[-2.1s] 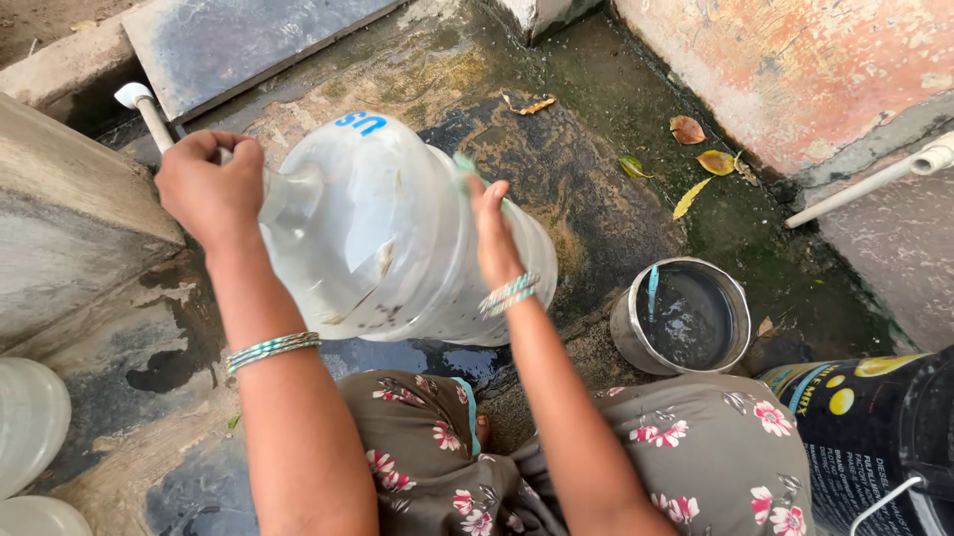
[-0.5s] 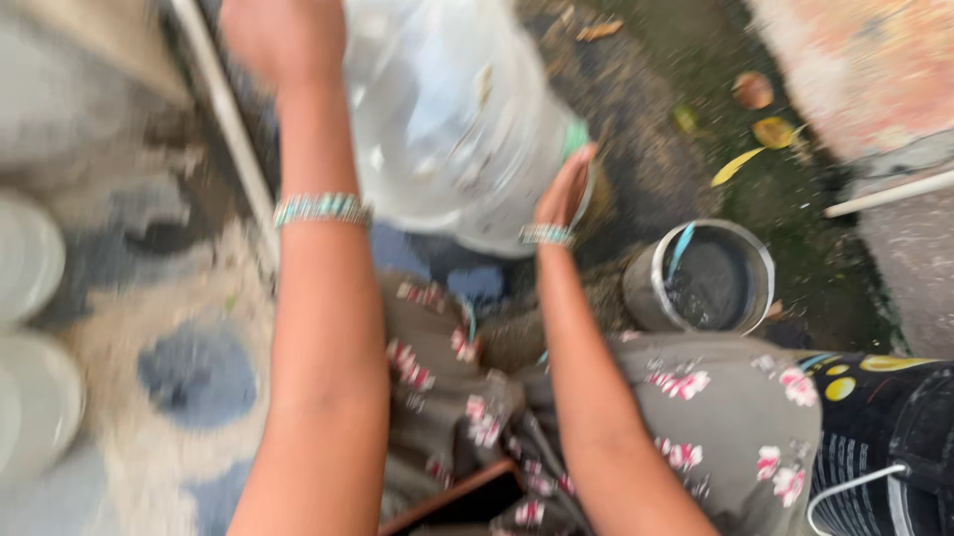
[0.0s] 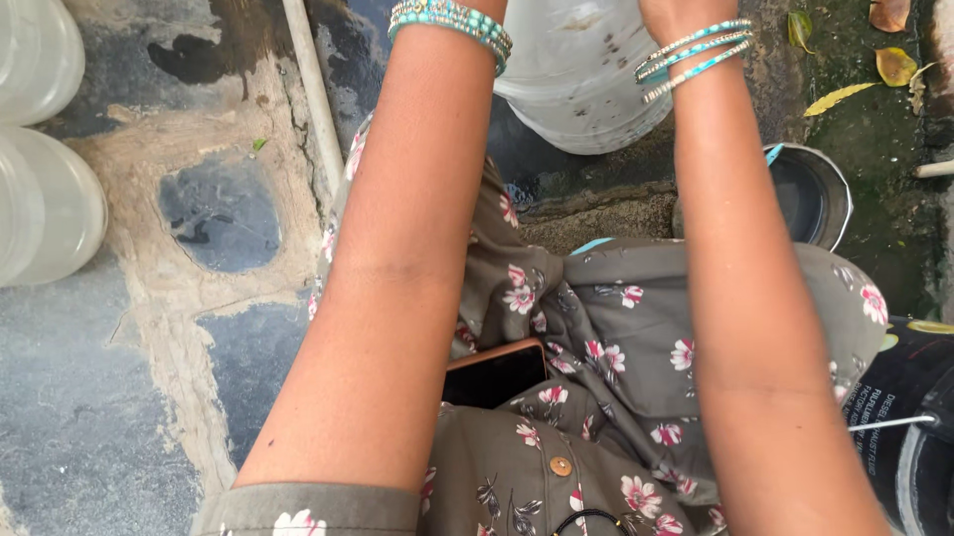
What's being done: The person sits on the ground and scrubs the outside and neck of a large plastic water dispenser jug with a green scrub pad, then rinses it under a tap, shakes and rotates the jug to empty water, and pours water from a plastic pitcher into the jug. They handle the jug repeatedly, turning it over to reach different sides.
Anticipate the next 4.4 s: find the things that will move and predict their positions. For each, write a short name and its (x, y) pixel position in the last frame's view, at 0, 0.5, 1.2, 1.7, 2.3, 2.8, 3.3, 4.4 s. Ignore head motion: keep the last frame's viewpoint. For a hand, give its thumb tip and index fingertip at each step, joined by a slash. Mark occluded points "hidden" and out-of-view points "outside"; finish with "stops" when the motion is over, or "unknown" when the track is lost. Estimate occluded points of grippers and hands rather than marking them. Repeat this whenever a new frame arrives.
smartphone in an orange case: (492, 375) (492, 375) (492, 375) (492, 375) (492, 375) (492, 375) (492, 375) (461, 369)

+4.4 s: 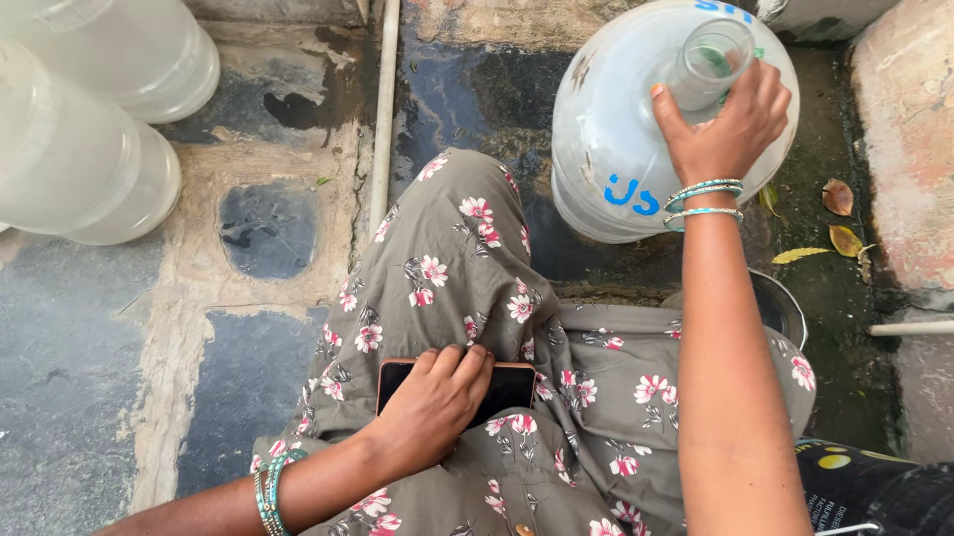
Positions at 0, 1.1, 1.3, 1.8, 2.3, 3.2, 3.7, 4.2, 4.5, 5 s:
large clear plastic water jug: (663, 127) (667, 128) (670, 129) (686, 148) (688, 152) (673, 134) (650, 123) (633, 107) (589, 112) (581, 81)
green scrub pad: (718, 63) (727, 74) (731, 75) (735, 97) (778, 111) (747, 82) (741, 139) (698, 129) (667, 183) (672, 135)
smartphone in an orange case: (455, 390) (441, 317) (436, 321) (285, 445) hidden hidden hidden hidden hidden hidden
left hand: (455, 415)/(483, 351) (451, 362)/(395, 284) (446, 366)/(388, 292) (309, 434)/(257, 444) (315, 447)/(279, 454) (566, 135)/(566, 79) (741, 91)/(734, 75) (685, 52)/(692, 30) (586, 27)/(593, 10) outside
right hand: (664, 103)/(735, 66) (674, 115)/(736, 76) (680, 120)/(744, 80) (740, 126)/(747, 125) (723, 147)/(789, 113) (678, 123)/(734, 79) (624, 180)/(694, 133) (644, 159)/(676, 125) (702, 205)/(682, 194) (637, 186)/(649, 143)

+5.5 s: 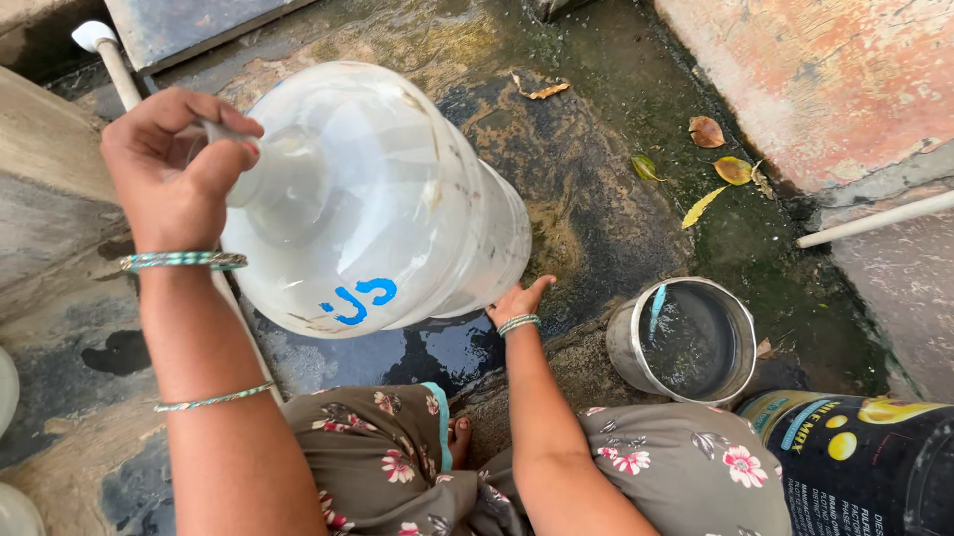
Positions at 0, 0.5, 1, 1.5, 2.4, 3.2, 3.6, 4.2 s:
large clear plastic water jug: (373, 204) (405, 187) (453, 186) (490, 167) (459, 159) (478, 160) (490, 160) (519, 185)
green scrub pad: (499, 159) (501, 136) (450, 41) (473, 190) (752, 333) stops
left hand: (236, 145)/(238, 128) (282, 95)/(264, 104) (418, 89)/(397, 67) (507, 81)/(477, 58) (426, 90)/(406, 70) (463, 104)/(413, 38) (500, 132)/(468, 70) (544, 124)/(544, 69)
right hand: (566, 267)/(509, 261) (568, 169)/(514, 148) (450, 83)/(446, 74) (444, 231)/(464, 184) (865, 320)/(903, 304) outside (930, 391)/(951, 404) outside

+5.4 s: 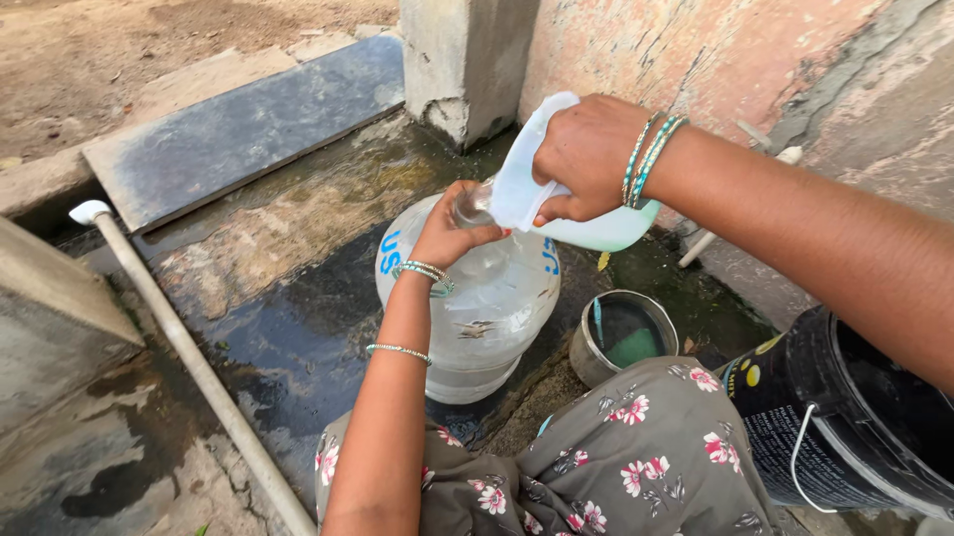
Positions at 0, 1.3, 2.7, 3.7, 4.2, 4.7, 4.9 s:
large clear plastic water jug: (470, 298) (454, 292) (404, 111) (423, 146) (443, 296) (415, 137) (418, 158)
pale blue plastic pitcher: (574, 179) (950, 329) hidden hidden hidden (911, 381) (911, 381)
left hand: (502, 235)/(487, 193) (453, 281)/(409, 221) (152, 226)/(152, 223) (211, 226)/(156, 187) (315, 244)/(256, 275) (158, 262)/(122, 215) (218, 228)/(125, 185)
right hand: (545, 223)/(554, 184) (924, 333)/outside outside (639, 176)/(621, 169) (592, 239)/(580, 267) (681, 161)/(656, 150) (679, 142)/(652, 141)

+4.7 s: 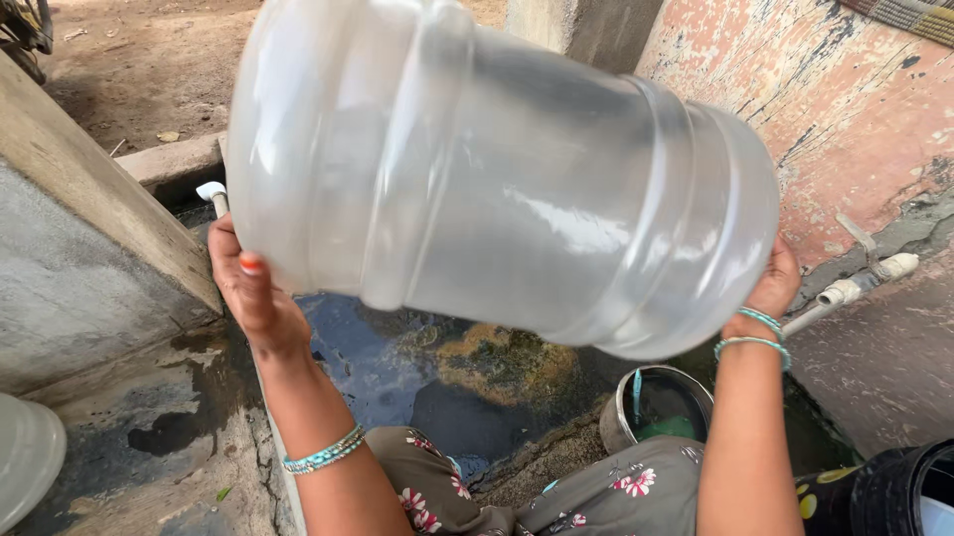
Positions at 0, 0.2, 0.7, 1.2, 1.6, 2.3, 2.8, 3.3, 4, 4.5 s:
large clear plastic water jug: (499, 179) (498, 196) (528, 300) (555, 229) (526, 327) (555, 223) (536, 220) (523, 253) (577, 190) (521, 346)
left hand: (276, 255)/(259, 210) (324, 236)/(266, 188) (397, 235)/(367, 261) (359, 220)/(315, 211) (415, 256)/(367, 277) (397, 233)/(348, 208) (334, 231)/(328, 216) (389, 221)/(333, 221) (294, 256)/(292, 185) (424, 264)/(380, 272)
right hand: (770, 238)/(744, 222) (771, 218)/(742, 211) (741, 259)/(723, 283) (894, 250)/(858, 238) (715, 291)/(702, 315) (808, 253)/(774, 255) (793, 247)/(769, 251) (757, 258)/(730, 276) (857, 263)/(828, 241) (674, 323)/(663, 351)

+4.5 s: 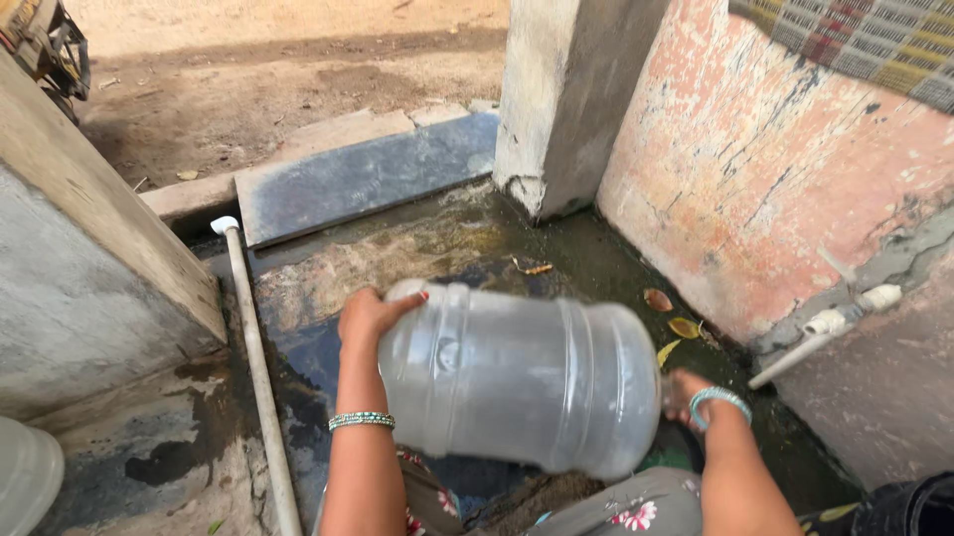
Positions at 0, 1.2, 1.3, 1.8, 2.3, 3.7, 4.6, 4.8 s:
large clear plastic water jug: (519, 380) (524, 356) (517, 322) (528, 294) (524, 272) (528, 250) (496, 358) (494, 367)
left hand: (423, 298)/(381, 306) (407, 286)/(365, 309) (388, 269)/(358, 295) (351, 252)/(350, 271) (370, 286)/(347, 256) (345, 272)/(322, 233) (403, 299)/(361, 312) (406, 301)/(363, 317)
right hand: (672, 358)/(662, 387) (699, 304)/(691, 331) (735, 277)/(726, 302) (778, 280)/(760, 291) (767, 296)/(751, 300) (793, 284)/(768, 277) (682, 354)/(666, 385) (687, 356)/(669, 395)

